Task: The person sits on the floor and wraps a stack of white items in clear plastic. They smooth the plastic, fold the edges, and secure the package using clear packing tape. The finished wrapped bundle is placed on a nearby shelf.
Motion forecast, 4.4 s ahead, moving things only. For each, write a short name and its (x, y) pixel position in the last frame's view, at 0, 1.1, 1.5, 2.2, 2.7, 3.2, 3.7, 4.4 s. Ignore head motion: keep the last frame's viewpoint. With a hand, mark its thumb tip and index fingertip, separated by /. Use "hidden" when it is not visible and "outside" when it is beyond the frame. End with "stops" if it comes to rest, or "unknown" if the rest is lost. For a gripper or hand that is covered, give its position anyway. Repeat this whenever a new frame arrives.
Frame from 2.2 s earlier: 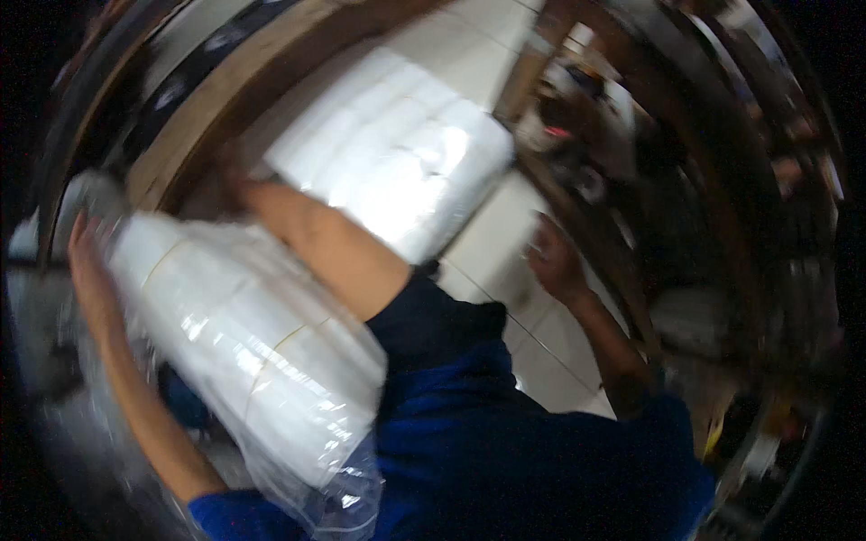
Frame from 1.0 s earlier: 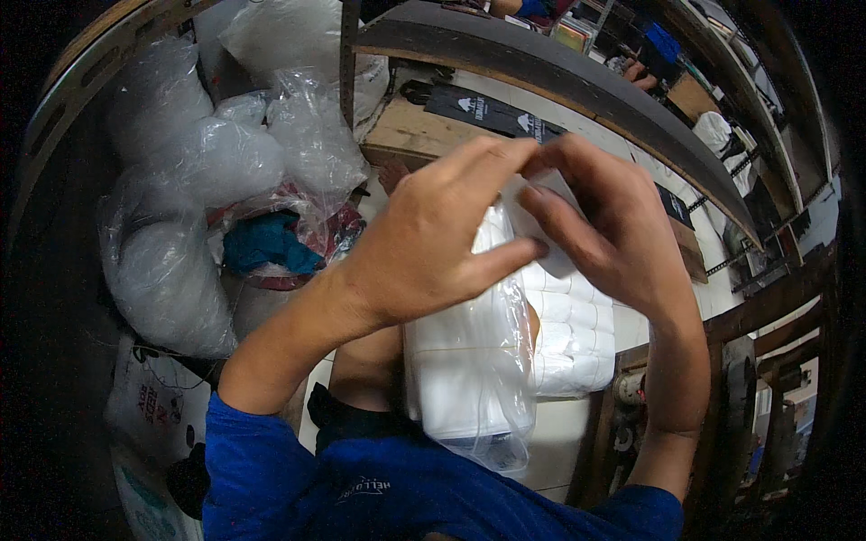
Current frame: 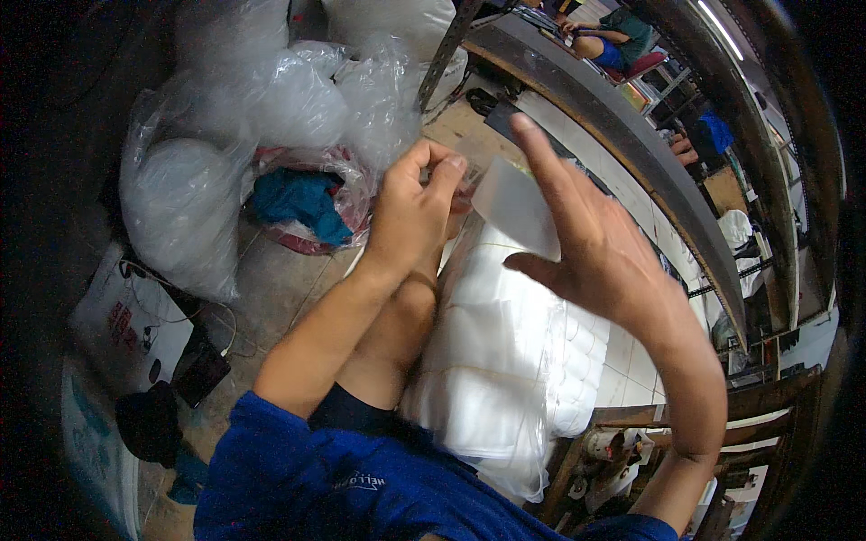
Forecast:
plastic-wrapped bundle of white items: (490, 345) (490, 345) (490, 345) (524, 335) (593, 317) (645, 291) (663, 287) (656, 289)
roll of clear packing tape: (521, 210) (543, 223) (572, 237) (583, 247) (607, 237) (653, 246) (670, 240) (648, 263)
left hand: (456, 162)/(460, 169) (452, 234)/(463, 234) (465, 241)/(461, 247) (477, 193)/(471, 202) (561, 176)/(552, 188) (583, 173)/(569, 206) (593, 218)/(570, 210) (581, 222)/(551, 221)
right hand: (535, 255)/(516, 120) (530, 210)/(510, 172) (576, 237)/(554, 191) (585, 247)/(569, 205) (601, 238)/(591, 185) (659, 254)/(653, 190) (683, 260)/(673, 213) (655, 287)/(652, 225)

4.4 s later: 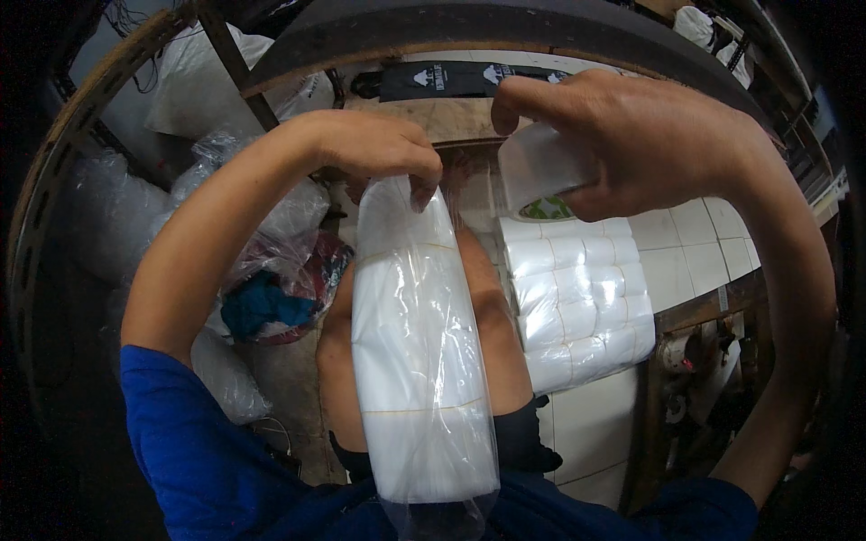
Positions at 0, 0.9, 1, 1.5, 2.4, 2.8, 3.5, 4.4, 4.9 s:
plastic-wrapped bundle of white items: (419, 345) (443, 329) (438, 332) (429, 336) (404, 336) (420, 323) (432, 313) (421, 308) (417, 316)
roll of clear packing tape: (548, 176) (535, 182) (526, 188) (523, 195) (525, 227) (525, 236) (526, 239) (485, 251) (478, 254)
left hand: (436, 180)/(415, 199) (394, 224)/(388, 183) (385, 220)/(376, 182) (360, 223)/(365, 199) (333, 233)/(328, 215) (368, 219)/(375, 199) (397, 209)/(394, 203) (414, 177)/(391, 166) (413, 195)/(404, 169)
right hand: (589, 196)/(510, 119) (567, 206)/(491, 137) (555, 207)/(486, 144) (558, 212)/(492, 152) (553, 240)/(496, 236) (549, 254)/(495, 245) (546, 265)/(498, 243) (509, 271)/(461, 256) (495, 264)/(450, 260)

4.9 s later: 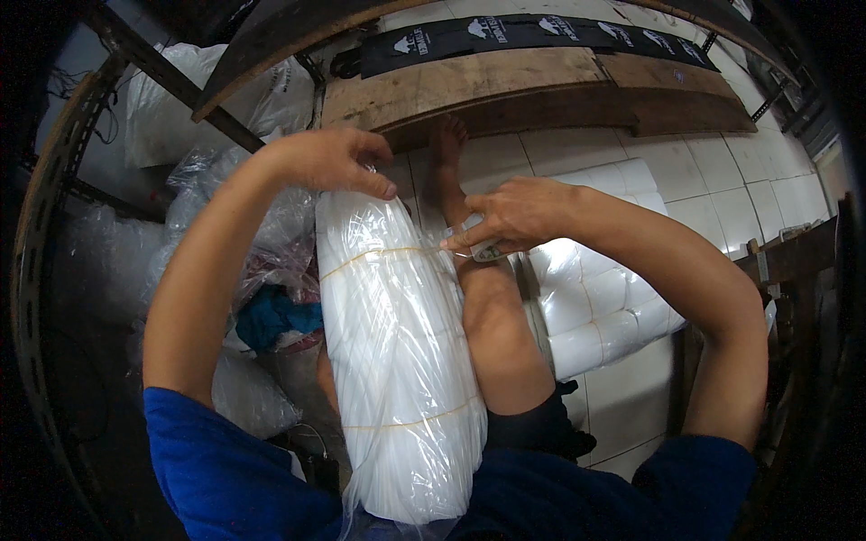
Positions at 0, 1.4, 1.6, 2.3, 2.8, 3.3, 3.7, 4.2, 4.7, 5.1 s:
plastic-wrapped bundle of white items: (398, 349) (425, 361) (417, 359) (414, 376) (432, 374) (425, 368) stops
roll of clear packing tape: (480, 238) (519, 220) (495, 231) (467, 243) (489, 244) (489, 230) (506, 234) (495, 235) (508, 228) (500, 201)
small metal snips: hidden hidden hidden hidden hidden hidden hidden (701, 374) (490, 262) (467, 243)
left hand: (390, 188)/(379, 156) (425, 299)/(427, 242) (441, 301)/(431, 250) (445, 303)/(410, 261) (452, 226)/(460, 209) (450, 239)/(461, 235) (480, 245)/(480, 247) (465, 240)/(471, 238) (485, 241)/(489, 241) (484, 238)/(490, 233)
right hand: (502, 247)/(448, 251) (534, 231)/(489, 226) (513, 237)/(470, 239) (471, 232)/(445, 197) (494, 213)/(482, 172) (657, 306)/(679, 276) (708, 418)/(725, 411) (697, 384)/(709, 364) (511, 280)/(512, 265) (485, 258)/(495, 251)

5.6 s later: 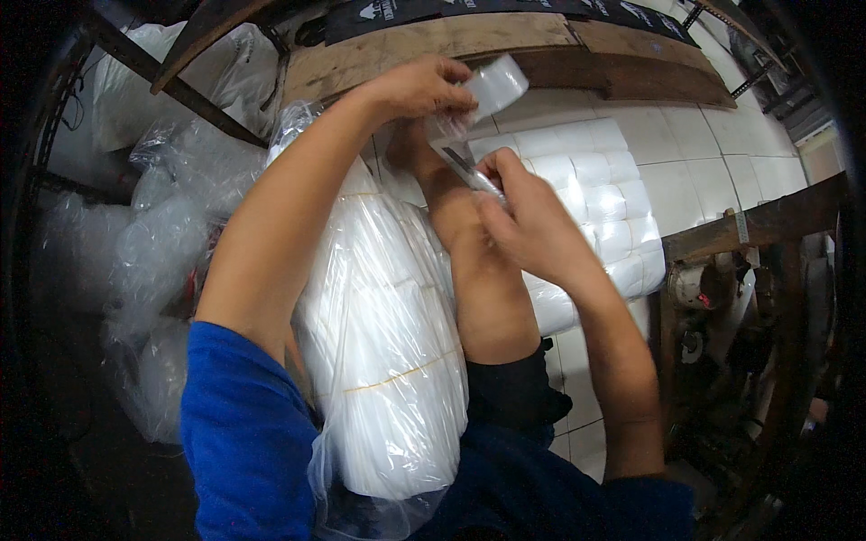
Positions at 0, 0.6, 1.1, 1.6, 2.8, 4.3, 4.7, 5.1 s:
roll of clear packing tape: (492, 88) outside (205, 66) (159, 166) (203, 479) (316, 440) (325, 432) (387, 447)
small metal snips: (471, 172) (396, 156) (674, 292) hidden hidden hidden hidden hidden
left hand: (476, 104)/(477, 95) outside (157, 170)/(178, 121) (136, 279)/(133, 224) (207, 446)/(202, 410) (326, 353)/(334, 341) (324, 358)/(324, 336) (353, 351)/(345, 331)
right hand: (478, 193)/(483, 176) (382, 157)/(415, 140) (667, 298)/(670, 282) (687, 369)/(687, 372) (197, 505)/(102, 485) (326, 452)/(234, 375) (346, 448)/(253, 367) (404, 456)/(317, 385)

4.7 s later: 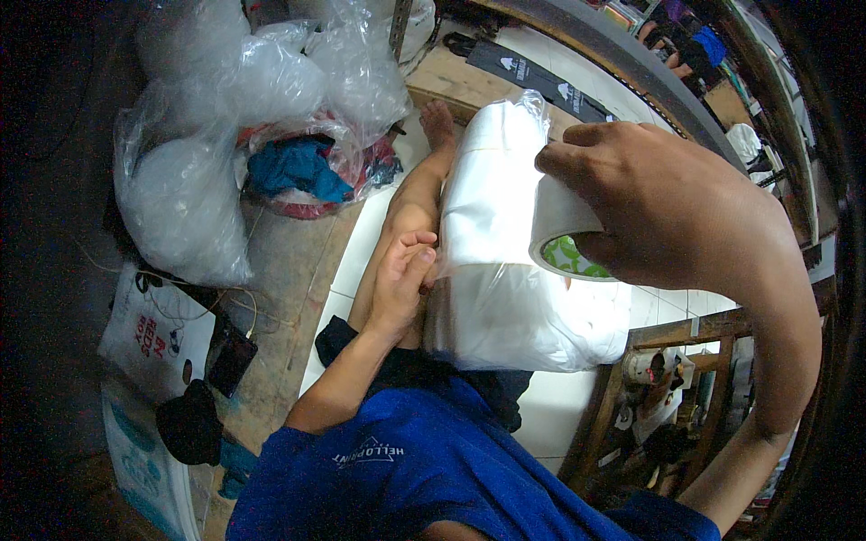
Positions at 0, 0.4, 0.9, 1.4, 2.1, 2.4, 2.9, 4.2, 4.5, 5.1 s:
plastic-wrapped bundle of white items: (501, 241) (507, 239) (591, 252) (615, 273) (677, 318) (678, 320) (662, 310) (674, 344) stops
roll of clear packing tape: (579, 233) (611, 251) (605, 243) (614, 254) (604, 255) (601, 254) (607, 256) (609, 263) (599, 257) (600, 258)
left hand: (433, 249)/(432, 236) (445, 262)/(444, 245) (522, 366)/(511, 297) (564, 400)/(595, 341) (541, 412)/(538, 400) (526, 413)/(521, 404) (530, 399)/(552, 392) (524, 394)/(532, 379) (518, 394)/(545, 397) (502, 394)/(515, 386)
right hand: (610, 233)/(577, 174) (625, 253)/(608, 200) (618, 229)/(602, 185) (628, 240)/(614, 195) (618, 237)/(608, 201) (614, 234)/(608, 201) (621, 236)/(614, 203) (619, 239)/(619, 206) (612, 235)/(615, 203) (611, 233)/(611, 204)

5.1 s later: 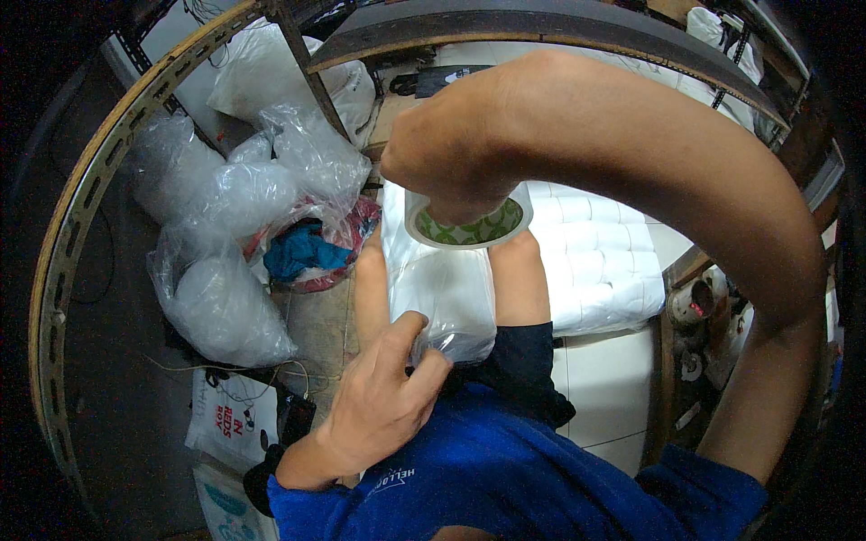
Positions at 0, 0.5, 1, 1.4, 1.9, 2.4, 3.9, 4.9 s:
plastic-wrapped bundle of white items: (433, 260) (433, 263) (432, 260) (436, 266) (433, 264) (414, 247) (415, 264) (400, 265)
roll of clear packing tape: (468, 216) (465, 223) (470, 223) (468, 231) (466, 228) (454, 228) (537, 238) (560, 279)
left hand: (438, 374)/(438, 361) (444, 376)/(431, 367) (447, 380)/(451, 364) (467, 369)/(474, 322) (454, 373)/(469, 348) (467, 383)/(491, 358) (482, 393)/(485, 379) (434, 407)/(454, 380)
right hand: (458, 189)/(455, 165) (461, 207)/(455, 177) (465, 205)/(455, 176) (462, 202)/(459, 181) (461, 198)/(450, 173) (455, 222)/(437, 180) (566, 258)/(496, 183) (574, 287)/(518, 267)

